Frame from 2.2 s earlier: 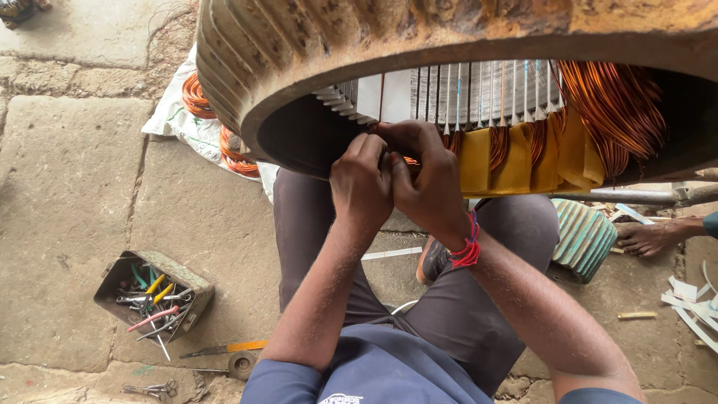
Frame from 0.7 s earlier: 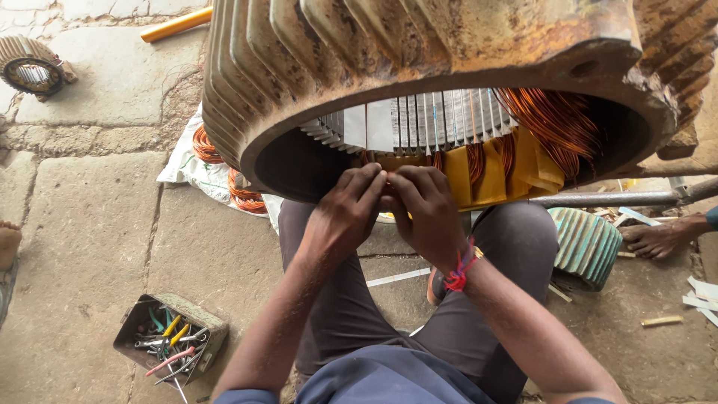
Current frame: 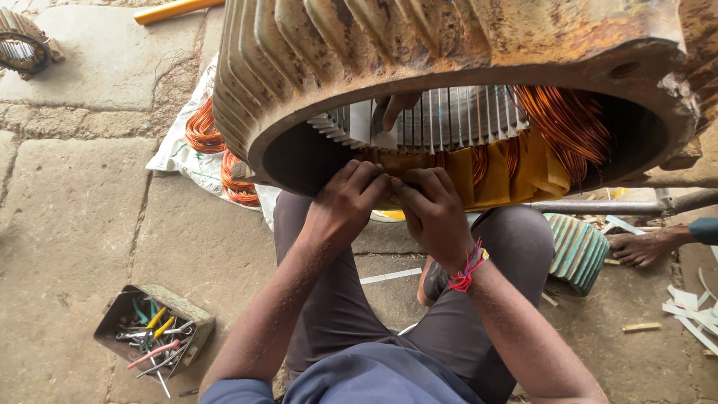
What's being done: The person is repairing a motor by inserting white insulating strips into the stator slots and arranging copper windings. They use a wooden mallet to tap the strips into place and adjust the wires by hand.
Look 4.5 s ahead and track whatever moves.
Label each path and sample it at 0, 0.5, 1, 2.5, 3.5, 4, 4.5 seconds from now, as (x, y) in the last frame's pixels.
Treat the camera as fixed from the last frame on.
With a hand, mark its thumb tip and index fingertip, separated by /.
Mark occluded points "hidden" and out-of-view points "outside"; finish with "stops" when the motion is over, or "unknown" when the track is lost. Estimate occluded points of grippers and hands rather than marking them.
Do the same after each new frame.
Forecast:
left hand: (373, 194)/(381, 175) (374, 191)/(380, 172) (372, 191)/(381, 168) (383, 195)/(372, 175) (370, 190)/(364, 186) (372, 195)/(368, 183) (372, 194)/(366, 194)
right hand: (401, 196)/(394, 179) (399, 196)/(391, 181) (401, 192)/(394, 176) (406, 191)/(404, 177) (401, 183)/(404, 179) (396, 193)/(405, 190) (395, 192)/(403, 188)

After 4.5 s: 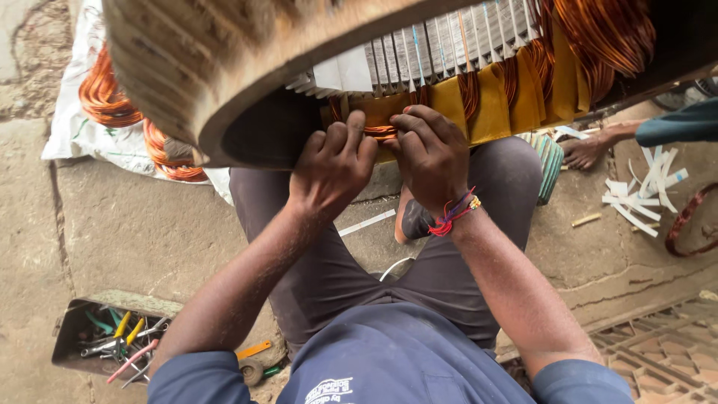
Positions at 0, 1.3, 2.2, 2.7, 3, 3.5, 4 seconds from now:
small copper wire coil: (380, 132) (366, 141) (386, 132) (393, 135) (389, 133) (401, 133) (401, 133)
left hand: (363, 145)/(357, 146) (358, 151)/(356, 133) (370, 161)/(356, 131) (377, 162)/(362, 128) (372, 159)/(360, 127) (380, 173)/(370, 131) (376, 178)/(368, 140)
right hand: (389, 138)/(400, 132) (371, 114)/(378, 121) (452, 177)/(452, 185) (427, 158)/(429, 125) (417, 150)/(416, 118) (435, 225)/(435, 214) (464, 238)/(471, 228)

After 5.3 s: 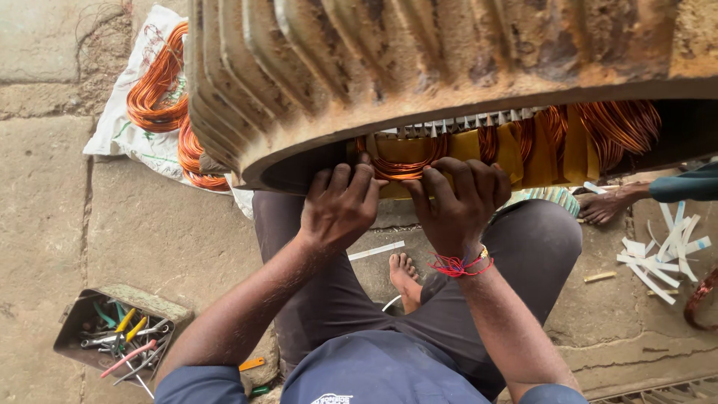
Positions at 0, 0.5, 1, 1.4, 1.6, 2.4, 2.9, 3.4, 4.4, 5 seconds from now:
white insulating strip: (362, 128) (362, 128) (381, 121) (392, 190) (384, 195) (440, 239) (437, 247) (374, 234) (335, 220) (326, 220)
white insulating strip: (387, 125) (387, 125) (399, 108) (404, 134) (407, 152) (419, 217) (433, 233) (462, 255) (420, 193) (417, 201)
left hand: (380, 182)/(365, 164) (380, 184)/(365, 160) (384, 124)/(370, 141) (373, 207)/(364, 225) (363, 223)/(342, 211) (397, 288)/(393, 266) (431, 310)/(417, 266) (390, 275)/(393, 259) (365, 265)/(353, 232) (360, 264)/(347, 232)
right hand: (411, 177)/(425, 173) (397, 182)/(414, 152) (385, 47)/(399, 27) (383, 31)/(394, 21) (380, 40)/(389, 35) (421, 262)/(406, 248) (426, 288)/(439, 271) (466, 268)/(489, 255) (439, 157)/(433, 122) (436, 160)/(435, 128)

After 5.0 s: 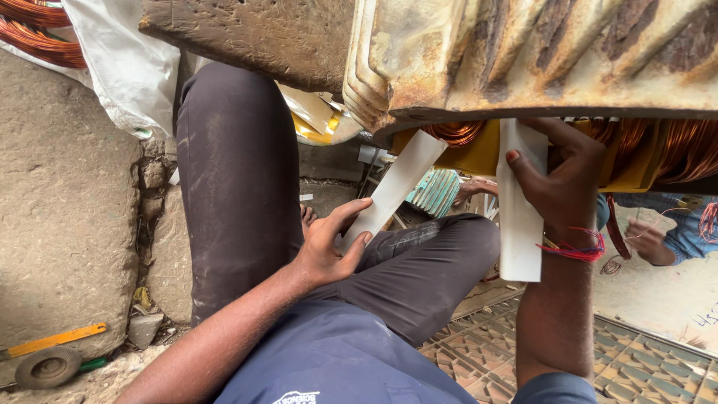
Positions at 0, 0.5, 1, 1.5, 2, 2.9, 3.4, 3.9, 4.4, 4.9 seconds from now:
white insulating strip: (390, 193) (387, 194) (387, 189) (386, 190) (386, 196) (389, 191) (386, 193) (362, 199) (376, 190) (381, 187)
white insulating strip: (522, 199) (495, 177) (493, 155) (501, 158) (487, 183) (512, 169) (500, 181) (500, 163) (499, 146) (502, 135)
left hand: (365, 237)/(365, 200) (363, 235)/(360, 198) (363, 233)/(358, 196) (363, 231)/(360, 193) (362, 235)/(360, 198) (363, 235)/(360, 196) (362, 236)/(358, 198) (350, 235)/(341, 196) (369, 223)/(362, 183) (375, 220)/(366, 179)
right hand: (511, 152)/(521, 120) (494, 96)/(511, 76) (493, 73)/(510, 54) (517, 76)/(534, 55) (502, 62)/(518, 40) (535, 44)/(552, 20) (528, 47)/(543, 23) (541, 47)/(559, 22) (533, 44)/(549, 18) (543, 28)/(559, 2)

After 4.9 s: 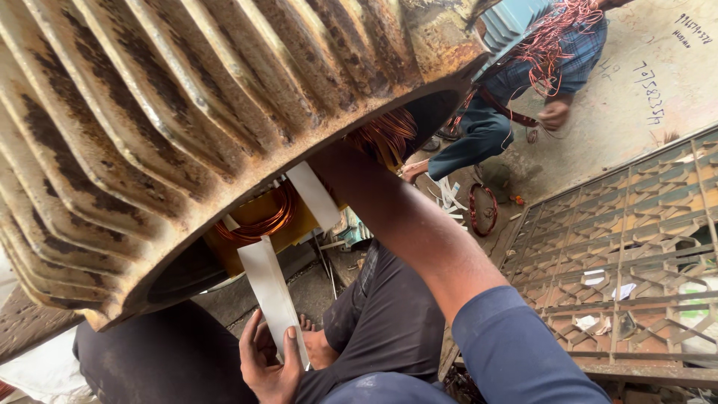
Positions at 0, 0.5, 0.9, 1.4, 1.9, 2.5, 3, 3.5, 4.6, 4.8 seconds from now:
white insulating strip: (273, 303) (274, 311) (276, 304) (279, 310) (280, 308) (281, 310) (277, 309) (275, 310) (318, 233) (328, 226)
white insulating strip: (313, 194) (319, 206) (338, 220) (343, 218) hidden hidden hidden hidden (282, 146) (282, 146)
left hand: (290, 330)/(254, 311) (291, 341)/(257, 324) (288, 345)/(256, 327) (290, 347)/(258, 328) (291, 349)/(260, 331) (294, 348)/(263, 332) (289, 349)/(258, 332) (287, 350)/(255, 334) (325, 236)/(266, 198) (318, 181)/(282, 157)
right hand: (258, 124)/(252, 104) (268, 141)/(260, 120) (277, 168)/(267, 149) (261, 157)/(252, 138) (260, 121)/(250, 101) (255, 120)/(244, 100) (254, 121)/(242, 101) (252, 119)/(240, 99) (352, 282)/(351, 268) (360, 271)/(356, 255)

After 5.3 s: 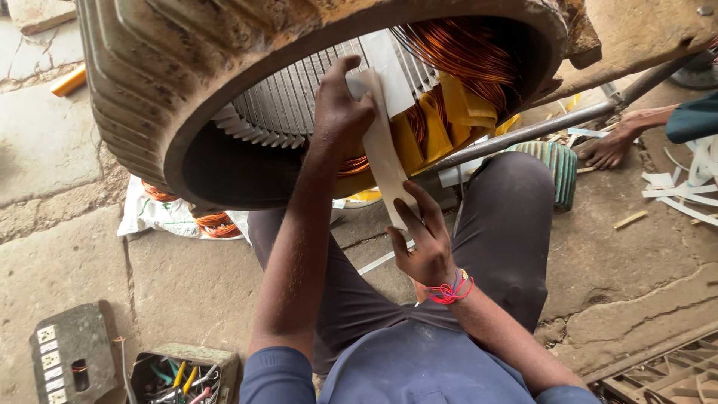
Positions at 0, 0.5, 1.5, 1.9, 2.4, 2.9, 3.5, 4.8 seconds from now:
white insulating strip: (384, 155) (386, 155) (373, 121) (362, 92) (364, 98) (358, 93) hidden hidden
left hand: (369, 96)/(355, 60) (373, 89)/(369, 79) (349, 51)/(341, 38) (360, 14)/(349, 8) (357, 15)/(349, 8) (348, 10)/(343, 1) (365, 81)/(357, 54) (369, 85)/(364, 52)
right hand: (391, 228)/(396, 202) (420, 224)/(405, 197) (392, 183)/(382, 161) (375, 134)/(373, 118) (371, 126)/(371, 115) (370, 136)/(373, 119) (362, 140)/(370, 119) (349, 19)/(353, 0)

